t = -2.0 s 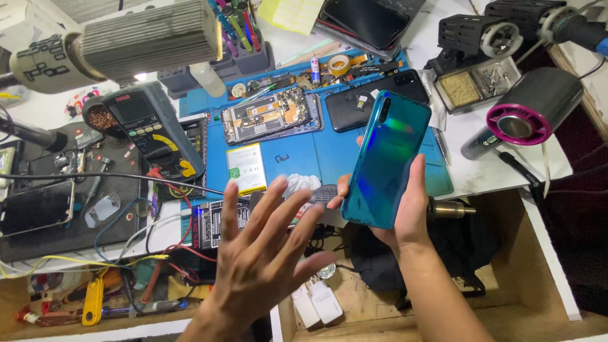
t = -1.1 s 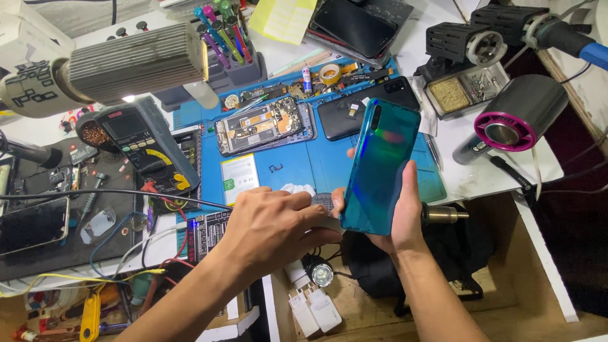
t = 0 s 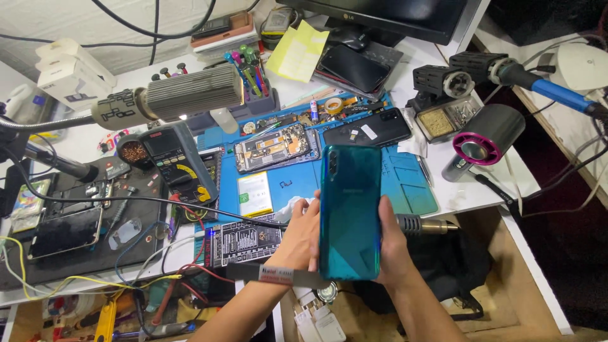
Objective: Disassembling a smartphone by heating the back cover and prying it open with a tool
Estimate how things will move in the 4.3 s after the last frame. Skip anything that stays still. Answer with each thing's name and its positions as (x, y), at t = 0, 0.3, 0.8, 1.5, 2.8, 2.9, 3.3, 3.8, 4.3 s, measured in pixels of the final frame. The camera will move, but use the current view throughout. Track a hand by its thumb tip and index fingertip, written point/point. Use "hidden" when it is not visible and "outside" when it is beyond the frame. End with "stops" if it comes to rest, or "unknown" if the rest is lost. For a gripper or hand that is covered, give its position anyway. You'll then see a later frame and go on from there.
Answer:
teal Samsung smartphone: (351, 213) (323, 257) (305, 299) (357, 195) (341, 204) (336, 208) (310, 230) (302, 243) (305, 242)
flat metal opening tool with red label: (276, 276) (280, 263) (285, 244) (290, 223) (280, 246) (277, 253) (286, 289) (258, 317) (261, 313)
black hot air gun with metal nozzle: (401, 224) (375, 215) (286, 158) (7, 282) (66, 291) (63, 298) (129, 299) (131, 266) (160, 264)
left hand: (343, 225)/(341, 220) (337, 218)/(335, 196) (262, 199)/(256, 171) outside (19, 317)/outside outside (218, 318)/(172, 267) (231, 264)/(225, 248) (250, 295)/(251, 264)
right hand: (383, 197)/(323, 193) (350, 226)/(296, 237) (309, 258)/(283, 309) (391, 183)/(337, 180) (367, 187)/(317, 191) (362, 189)/(312, 194) (330, 207)/(285, 223) (320, 214)/(274, 235) (321, 212)/(275, 235)

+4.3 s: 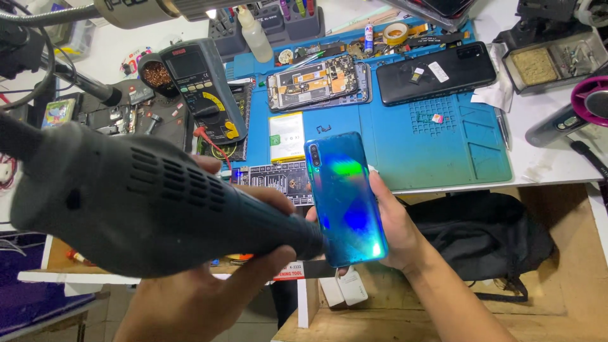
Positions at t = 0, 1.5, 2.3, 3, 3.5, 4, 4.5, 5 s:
flat metal opening tool with red label: (290, 271) (289, 271) (290, 269) (290, 267) (290, 266) (291, 269) (292, 273) (292, 287)
black hot air gun with metal nozzle: (176, 211) (151, 193) (187, 241) (166, 194) (153, 169) (208, 204) (186, 175) (97, 137)
left hand: (285, 256)/(288, 221) (280, 229)/(234, 159) (297, 295)/(295, 247) (290, 239)/(286, 202) (284, 212)/(263, 164) (306, 257)/(306, 208) (304, 240)/(300, 197) (258, 194)/(196, 133)
right hand: (371, 167)/(311, 188) (372, 173)/(310, 190) (380, 172)/(329, 175) (378, 172)/(323, 174) (384, 170)/(323, 176) (385, 168)/(328, 174) (382, 172)/(321, 183) (377, 179)/(321, 194)

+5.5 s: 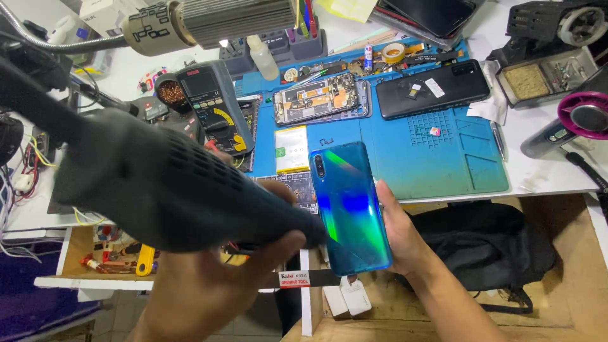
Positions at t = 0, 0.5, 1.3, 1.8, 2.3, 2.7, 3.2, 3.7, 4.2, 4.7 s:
flat metal opening tool with red label: (295, 279) (302, 273) (296, 267) (293, 282) (293, 278) (320, 275) (306, 276) (294, 283) (295, 280) (301, 269)
black hot air gun with metal nozzle: (185, 195) (214, 202) (202, 181) (150, 139) (151, 166) (209, 208) (228, 204) (161, 158) (179, 191) (197, 206)
left hand: (295, 238)/(286, 200) (307, 254)/(304, 211) (306, 240)/(299, 197) (272, 196)/(202, 140) (281, 215)/(247, 162) (305, 256)/(300, 216) (310, 256)/(306, 214) (278, 205)/(260, 170) (295, 234)/(281, 196) (301, 250)/(297, 214)

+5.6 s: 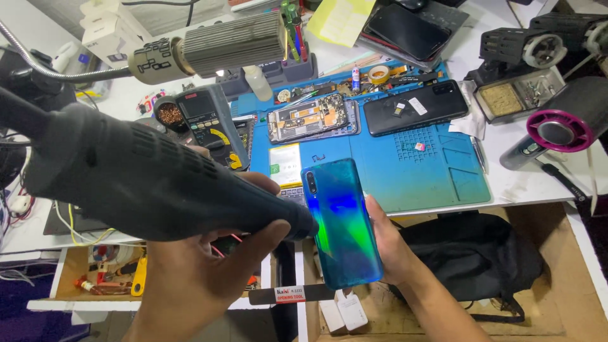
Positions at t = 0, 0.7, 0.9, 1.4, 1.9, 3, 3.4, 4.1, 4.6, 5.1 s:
teal Samsung smartphone: (342, 223) (345, 218) (346, 218) (342, 226) (342, 224) (343, 222) (342, 223) (444, 190) (437, 166) (425, 164)
flat metal opening tool with red label: (291, 294) (292, 286) (317, 287) (293, 297) (294, 296) (294, 291) (292, 293) (351, 270) (346, 171) (337, 173)
black hot air gun with metal nozzle: (166, 185) (184, 227) (208, 243) (198, 224) (185, 231) (207, 233) (161, 217) (273, 202) (357, 197) (466, 204)
left hand: (280, 230)/(270, 199) (293, 258)/(281, 220) (297, 275)/(296, 237) (292, 267)/(285, 222) (287, 255)/(280, 215) (294, 272)/(295, 231) (276, 240)/(232, 187) (299, 203)/(290, 187) (384, 202)/(394, 188) (326, 228)/(320, 198)
right hand: (371, 196)/(316, 222) (375, 192)/(317, 205) (375, 191)/(318, 203) (371, 197)/(318, 212) (369, 196)/(318, 207) (371, 194)/(314, 210) (369, 195)/(316, 214) (488, 175)/(403, 165) (477, 167)/(420, 135) (465, 163)/(406, 140)

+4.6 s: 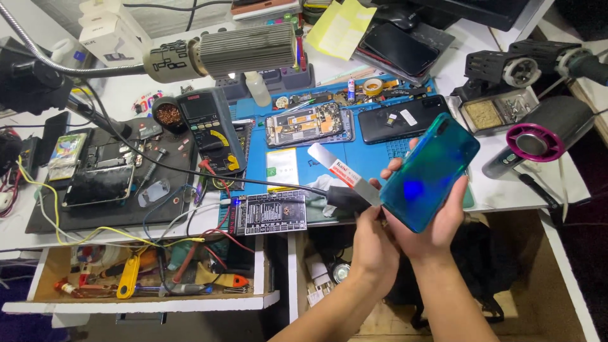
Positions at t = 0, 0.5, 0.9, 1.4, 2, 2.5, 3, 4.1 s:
teal Samsung smartphone: (429, 172) (418, 170) (411, 172) (410, 169) stops
flat metal opening tool with red label: (345, 174) (337, 176) (359, 203) (360, 202) (359, 203) (364, 200) (366, 194) (369, 193)
black hot air gun with metal nozzle: (353, 200) (455, 208) stops
left hand: (379, 205)/(388, 192) (327, 226)/(323, 197) (361, 210)/(351, 193) (363, 206)/(354, 193) (360, 211)/(354, 196) (367, 209)/(365, 192) (368, 201)/(360, 187) (375, 202)/(358, 192)
right hand: (466, 173)/(415, 143) (455, 170)/(402, 147) (452, 168)/(391, 147) (449, 166)/(387, 147) (444, 160)/(382, 152) (445, 156)/(381, 148) (442, 155)/(379, 149) (439, 157)/(379, 152)

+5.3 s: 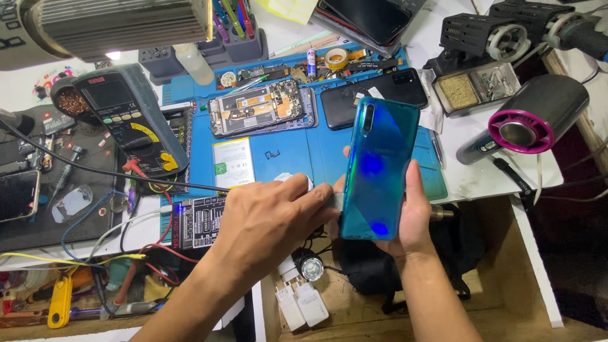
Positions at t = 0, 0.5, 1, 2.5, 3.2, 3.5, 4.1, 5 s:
left hand: (339, 209)/(318, 199) (341, 211)/(320, 198) (340, 207)/(317, 196) (338, 203)/(315, 196) (339, 202)/(315, 194) (338, 200)/(315, 192) (331, 207)/(319, 189) (338, 201)/(322, 183)

